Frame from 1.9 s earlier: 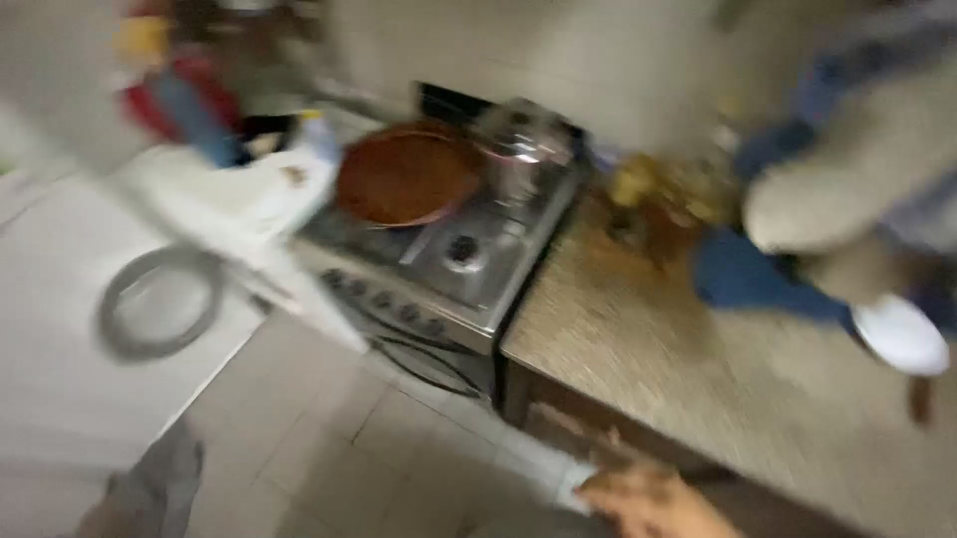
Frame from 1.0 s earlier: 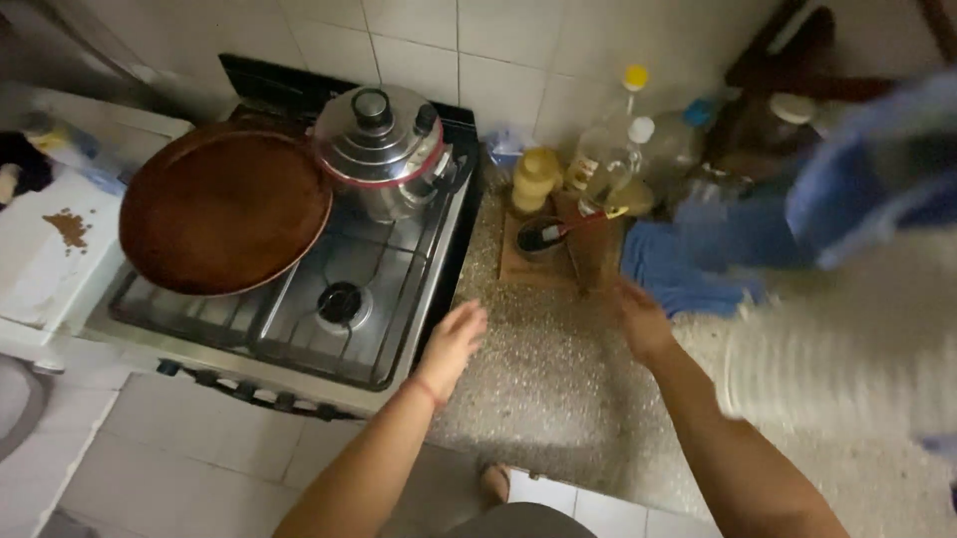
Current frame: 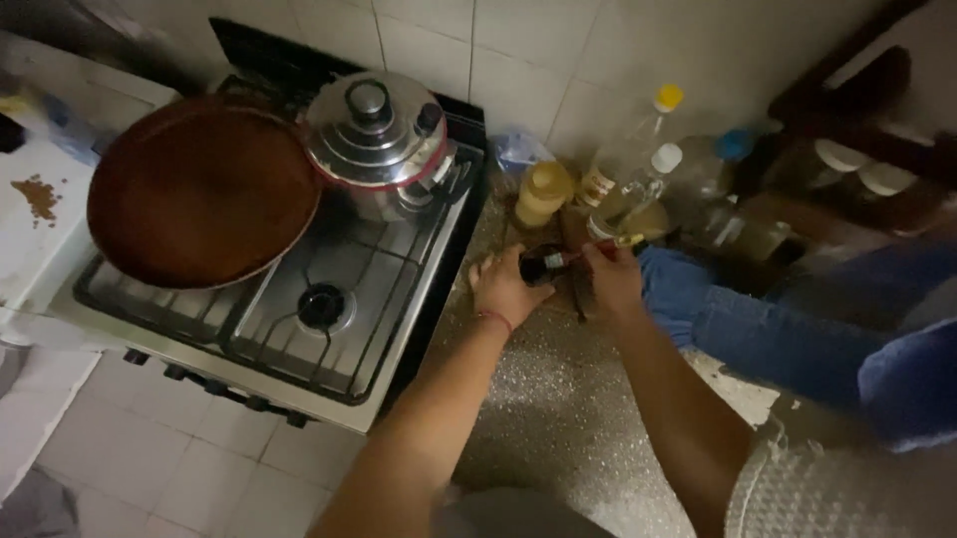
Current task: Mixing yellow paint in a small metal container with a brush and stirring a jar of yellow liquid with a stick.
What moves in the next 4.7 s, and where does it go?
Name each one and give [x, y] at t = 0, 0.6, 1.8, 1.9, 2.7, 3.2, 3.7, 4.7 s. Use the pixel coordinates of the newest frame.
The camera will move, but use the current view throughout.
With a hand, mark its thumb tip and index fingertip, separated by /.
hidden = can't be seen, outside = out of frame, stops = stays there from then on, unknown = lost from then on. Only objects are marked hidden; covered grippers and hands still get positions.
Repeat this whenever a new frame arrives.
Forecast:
red-handled paintbrush: [588, 251] [579, 261] [564, 268] [565, 274] [566, 267] [559, 257] [561, 258] [571, 261]
right hand: [582, 239]/[598, 249] [564, 260]/[573, 259] [551, 264]/[552, 257] [556, 276]/[555, 259] [555, 273]/[551, 268] [544, 259]/[541, 259] [542, 257]/[543, 264] [561, 259]/[559, 253]

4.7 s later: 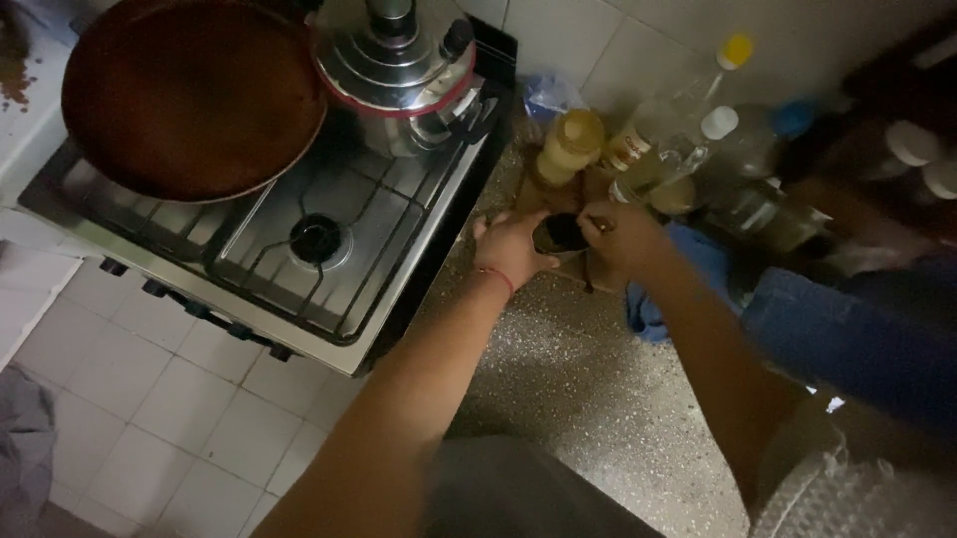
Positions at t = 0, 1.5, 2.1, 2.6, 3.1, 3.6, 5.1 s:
small metal can: [559, 235] [560, 233] [568, 246] [515, 286] [351, 465] outside outside
red-handled paintbrush: [594, 224] [606, 229] [624, 247] [620, 282] [484, 496] outside outside
left hand: [560, 259]/[543, 211] [559, 258]/[542, 212] [571, 275]/[556, 220] [522, 323]/[500, 248] [367, 504]/[326, 422] outside outside
right hand: [583, 220]/[580, 213] [589, 239]/[588, 222] [607, 256]/[598, 241] [623, 294]/[601, 287] [492, 529]/[459, 510] outside outside

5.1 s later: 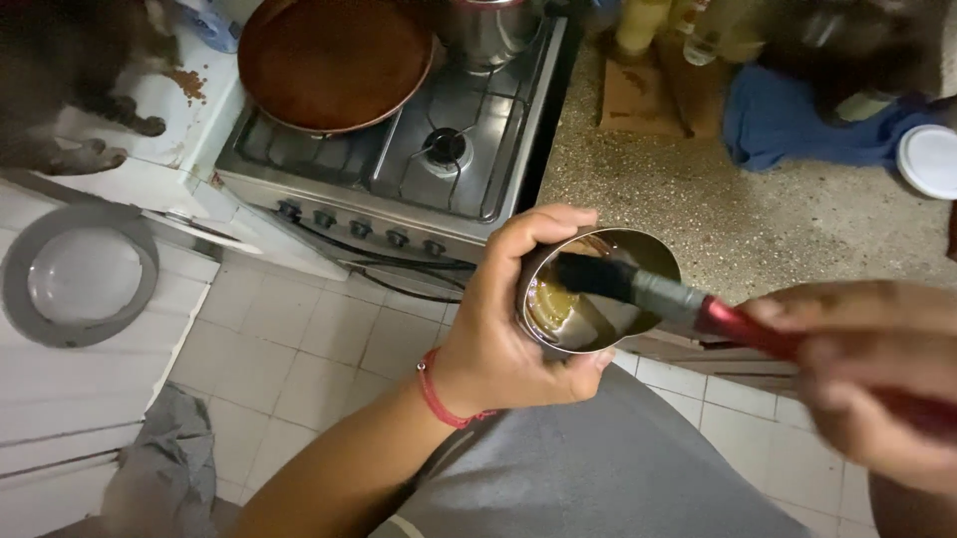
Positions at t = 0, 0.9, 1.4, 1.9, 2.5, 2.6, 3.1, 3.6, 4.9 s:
small metal can: [594, 291] [608, 295] [614, 293] [604, 289] [613, 284] [622, 283] [646, 245] [682, 175] [731, 100]
red-handled paintbrush: [755, 332] [704, 282] [734, 272] [805, 295] [795, 299] [772, 299] [796, 243] [861, 148] [795, 120]
left hand: [604, 341]/[571, 229] [632, 342]/[587, 241] [637, 335]/[593, 240] [625, 324]/[581, 236] [621, 329]/[593, 234] [626, 327]/[599, 232] [656, 289]/[625, 202] [698, 213]/[664, 137] [747, 149]/[708, 54]
right hand: [812, 387]/[811, 357] [735, 269]/[724, 264] [772, 265]/[759, 247] [895, 332]/[811, 276] [807, 332]/[805, 328] [788, 330]/[786, 321] [816, 260]/[817, 247] [873, 155]/[890, 138] [828, 124]/[828, 97]

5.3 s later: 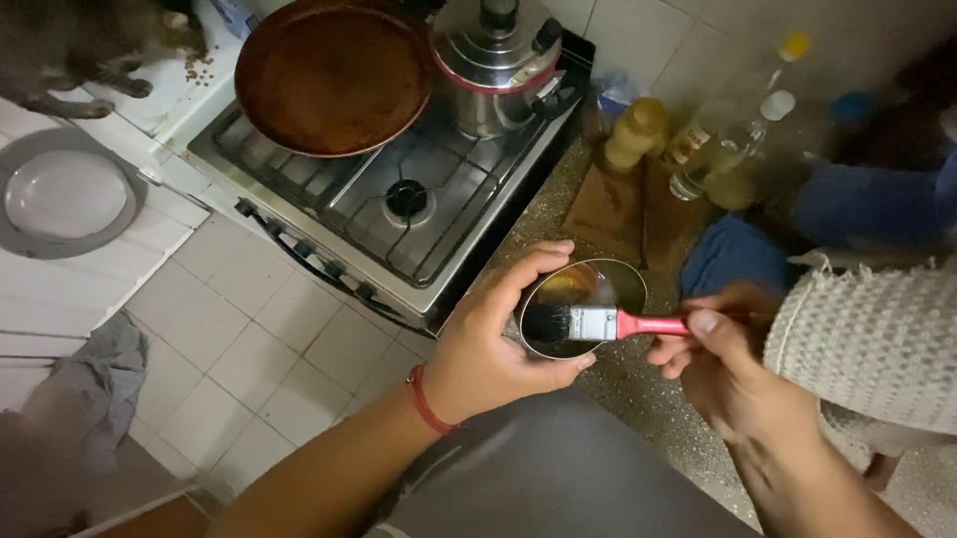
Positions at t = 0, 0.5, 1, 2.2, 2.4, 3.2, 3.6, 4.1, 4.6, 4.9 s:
small metal can: [580, 309] [576, 303] [571, 297] [557, 302] [537, 306] [442, 334] [454, 317] [447, 335] [430, 351] [414, 354]
red-handled paintbrush: [643, 324] [641, 329] [656, 374] [779, 270] [735, 231] [660, 148] [673, 167] [702, 213] [793, 355] [756, 339]
yellow-stained glass jar: [634, 134] [634, 134] [634, 134] [634, 134] [634, 134] [640, 134] [630, 193] [640, 280] [689, 248] [670, 242]
left hand: [588, 357]/[562, 259] [579, 352]/[561, 262] [562, 353]/[556, 258] [570, 350]/[540, 258] [554, 351]/[525, 262] [471, 377]/[416, 294] [480, 362]/[431, 272] [465, 386]/[432, 286] [446, 401]/[416, 298] [432, 407]/[397, 306]
right hand: [694, 319]/[687, 311] [680, 313]/[661, 343] [682, 375]/[657, 363] [809, 264]/[806, 259] [807, 187]/[787, 199] [619, 140]/[667, 122] [605, 221]/[650, 163] [605, 325]/[684, 248] [654, 332]/[786, 219] [615, 308]/[741, 208]

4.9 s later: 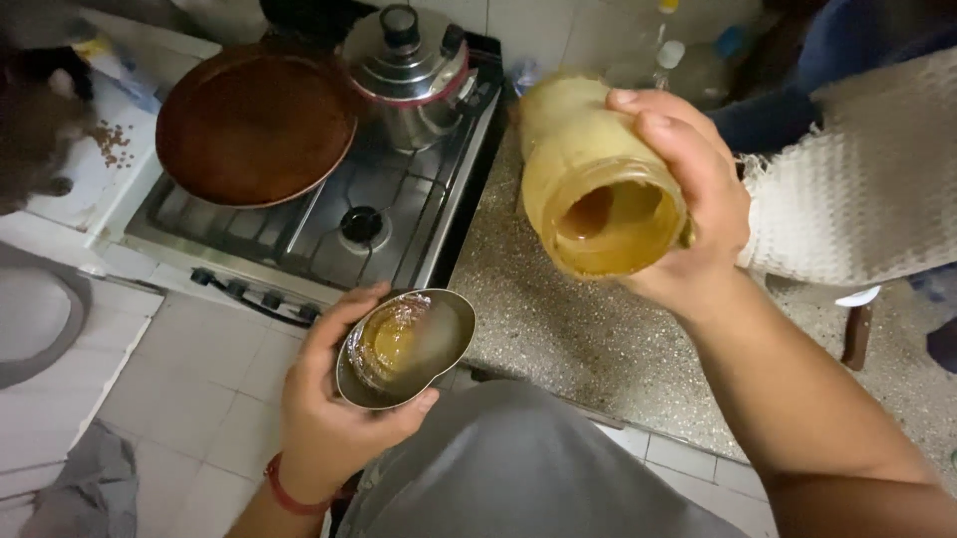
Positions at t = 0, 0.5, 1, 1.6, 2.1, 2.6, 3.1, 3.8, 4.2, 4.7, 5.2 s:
small metal can: [404, 348] [400, 355] [413, 341] [424, 337] [422, 337] [477, 326] [514, 332] [537, 312] [550, 301] [539, 217] [544, 184]
red-handled paintbrush: [688, 235] [618, 258] [621, 281] [636, 292] [641, 282] [574, 312] [583, 316] [607, 319] [620, 321] [656, 319] [604, 290]
yellow-stained glass jar: [598, 176] [566, 251] [571, 271] [581, 268] [583, 253] [540, 313] [550, 321] [577, 323] [590, 324] [620, 305] [576, 285]
left hand: [433, 394]/[375, 308] [429, 399]/[370, 313] [444, 387]/[389, 300] [452, 377]/[398, 293] [452, 382]/[400, 293] [488, 374]/[471, 275] [504, 361]/[531, 295] [575, 303]/[603, 310] [554, 352]/[575, 256] [559, 255]/[531, 185] [554, 202]/[525, 166]
right hand: [569, 248]/[643, 127] [560, 308]/[574, 215] [568, 328]/[583, 243] [572, 321]/[596, 247] [573, 313]/[597, 234] [538, 366]/[531, 281] [544, 371]/[540, 290] [568, 356]/[570, 319] [567, 373]/[572, 290] [598, 357]/[616, 289] [568, 333]/[575, 277]

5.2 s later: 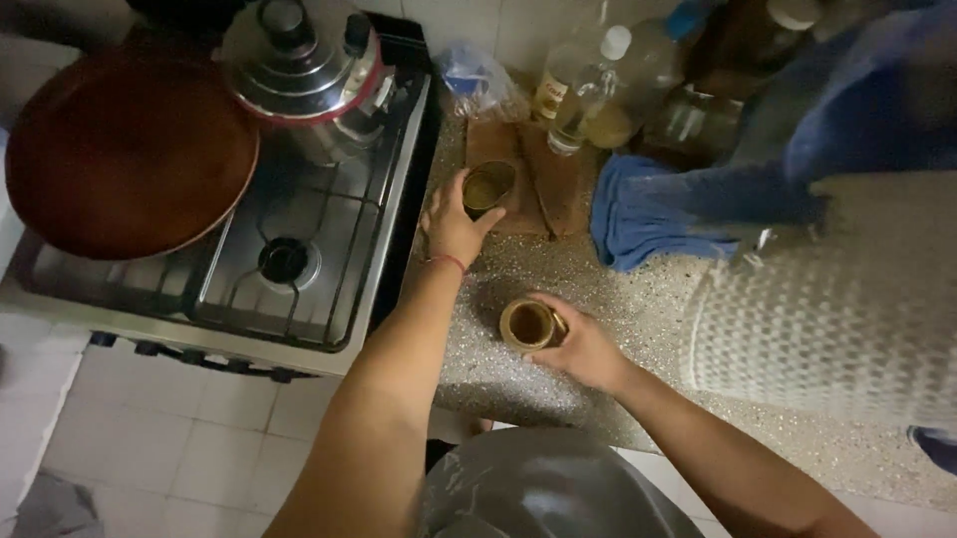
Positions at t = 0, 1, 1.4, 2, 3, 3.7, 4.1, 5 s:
red-handled paintbrush: [559, 323] [581, 319] [574, 198] [524, 167] stops
yellow-stained glass jar: [528, 324] [538, 324] [464, 358] [392, 416] [433, 353] [433, 363] [448, 364] [469, 363]
thin dark stick: [535, 188] [535, 188] [535, 188] [535, 188] [527, 193] [543, 269] [538, 302] [478, 393]
left hand: [500, 211]/[464, 172] [552, 352]/[544, 303] [500, 372]/[474, 333] [444, 411]/[399, 377] [460, 381]/[440, 338] [446, 392]/[447, 340] [458, 399]/[459, 341] [425, 385]/[443, 305]
right hand: [526, 366]/[529, 300] [546, 359]/[550, 300] [614, 143]/[592, 150] [530, 147]/[540, 150] [548, 219]/[558, 216] [576, 305]/[578, 277] [621, 347]/[603, 318] [536, 387]/[520, 390]

